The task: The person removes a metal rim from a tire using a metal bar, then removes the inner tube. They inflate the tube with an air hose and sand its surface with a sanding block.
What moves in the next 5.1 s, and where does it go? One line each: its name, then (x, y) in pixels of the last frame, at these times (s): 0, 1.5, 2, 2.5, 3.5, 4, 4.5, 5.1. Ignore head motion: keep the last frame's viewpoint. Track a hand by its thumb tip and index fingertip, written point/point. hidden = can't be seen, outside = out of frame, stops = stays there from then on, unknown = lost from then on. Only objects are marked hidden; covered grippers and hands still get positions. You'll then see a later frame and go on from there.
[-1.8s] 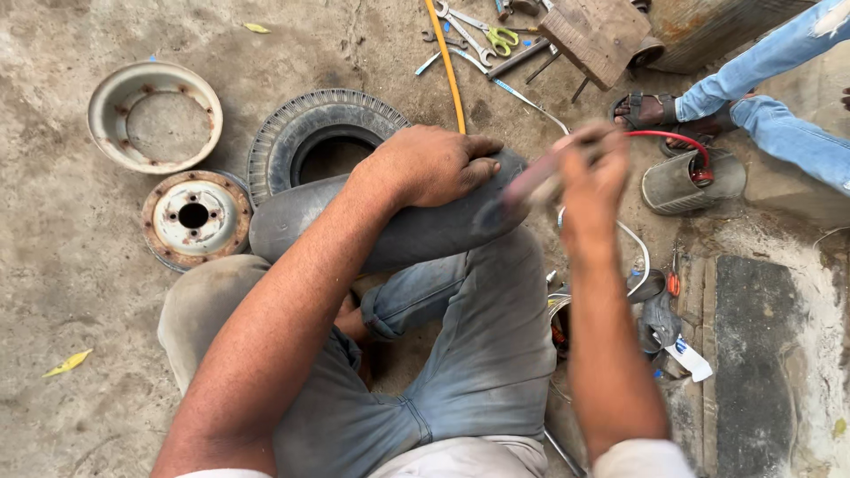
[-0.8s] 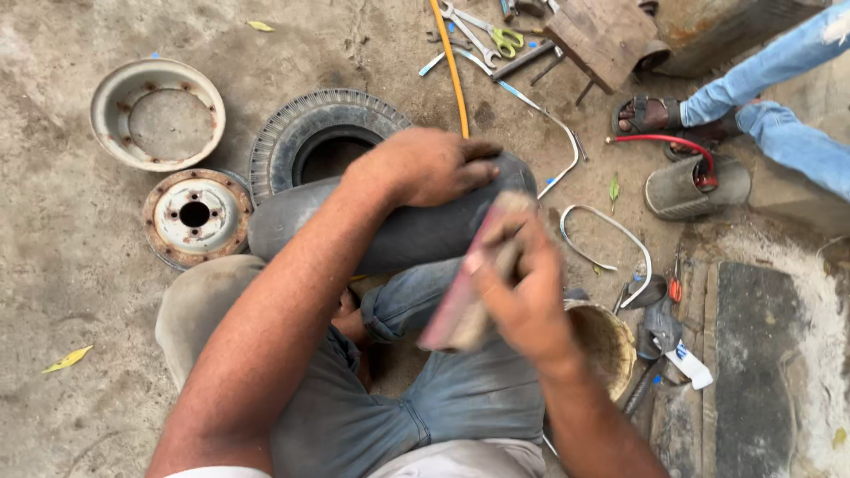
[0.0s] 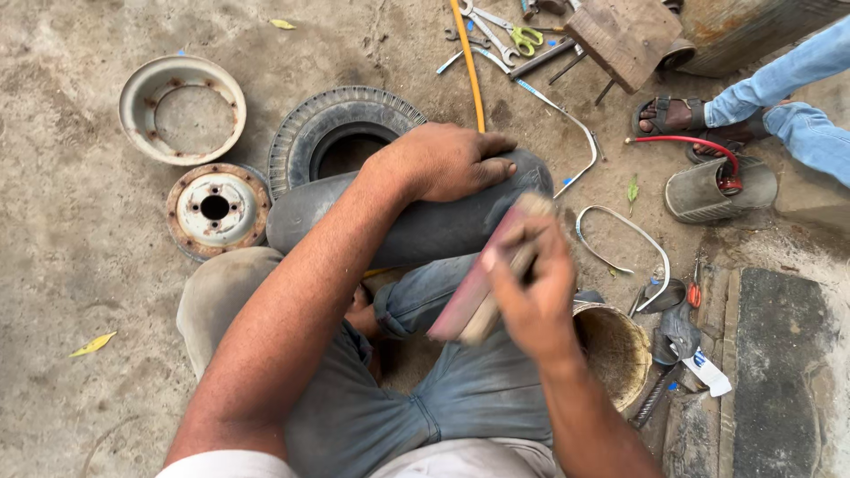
wooden sanding block with red sandpaper: (491, 270) (492, 275) (546, 214) (593, 178) (512, 237) (604, 167) (543, 217) (566, 160)
inflated black rubber inner tube: (409, 215) (408, 217) (408, 215) (414, 215) (411, 214) (430, 213) (418, 203) (430, 207)
right hand: (522, 236)/(540, 213) (535, 243)/(557, 213) (554, 193)/(573, 180) (595, 163)/(610, 160) (526, 217)/(543, 190) (618, 138)/(633, 132) (557, 193)/(576, 173) (575, 131)/(585, 126)

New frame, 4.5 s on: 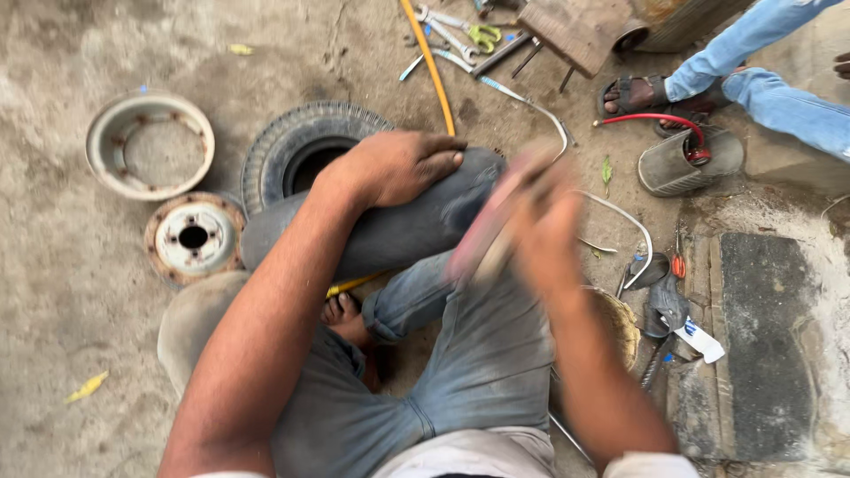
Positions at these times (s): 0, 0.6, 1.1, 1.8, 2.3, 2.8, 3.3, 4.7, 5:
wooden sanding block with red sandpaper: (499, 220) (517, 160) (524, 190) (544, 165) (497, 247) (454, 273) (528, 195) (441, 274) (532, 192)
right hand: (509, 195)/(525, 174) (522, 131)/(531, 125) (535, 162)/(537, 161) (542, 140)/(559, 133) (522, 208)/(529, 187) (460, 264)/(474, 243) (539, 159)/(555, 153) (441, 266)/(455, 251) (535, 164)/(556, 156)

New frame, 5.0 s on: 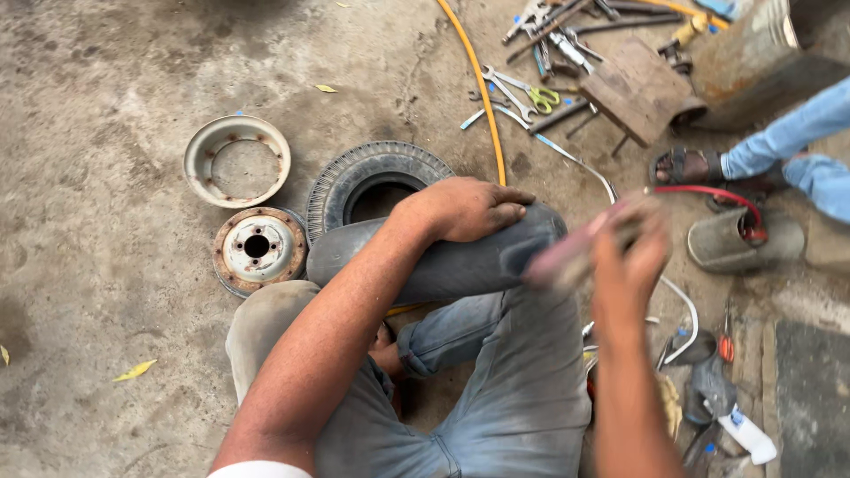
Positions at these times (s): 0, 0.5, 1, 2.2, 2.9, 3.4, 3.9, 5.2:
wooden sanding block with red sandpaper: (587, 244) (498, 307) (546, 259) (543, 259) (496, 307) (549, 256) (605, 231) (542, 288)
right hand: (593, 219)/(614, 214) (518, 281)/(531, 269) (551, 233)/(570, 226) (554, 230)/(567, 220) (494, 296)/(512, 290) (562, 227)/(576, 229) (612, 210)/(627, 213) (559, 273)/(577, 244)

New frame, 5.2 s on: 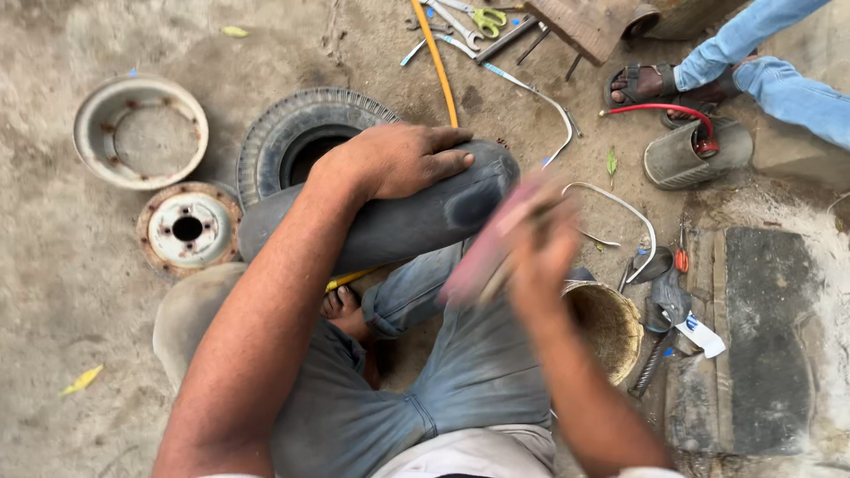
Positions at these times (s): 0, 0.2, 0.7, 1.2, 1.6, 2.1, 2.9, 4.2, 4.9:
wooden sanding block with red sandpaper: (497, 240) (521, 208) (553, 174) (470, 263) (467, 271) (461, 258) (459, 251) (526, 192) (466, 249)
inflated black rubber inner tube: (380, 214) (383, 218) (381, 218) (377, 215) (369, 219) (359, 225) (368, 222) (376, 214) (374, 217)
right hand: (512, 222)/(529, 188) (526, 178)/(540, 170) (548, 153)/(563, 141) (481, 239)/(494, 222) (508, 205)/(524, 197) (531, 170)/(542, 158) (464, 232)/(482, 217) (537, 156)/(550, 154) (470, 228)/(479, 215)

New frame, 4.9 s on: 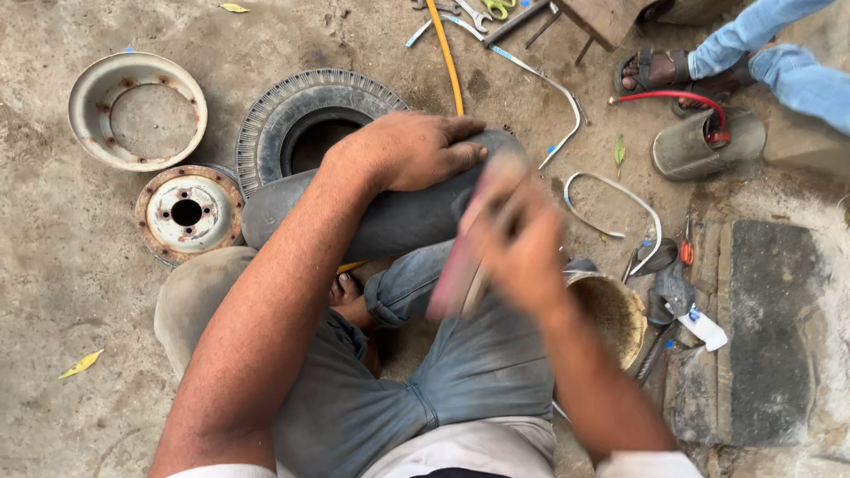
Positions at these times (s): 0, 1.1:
right hand: (481, 217)/(490, 204) (494, 210)/(507, 195)

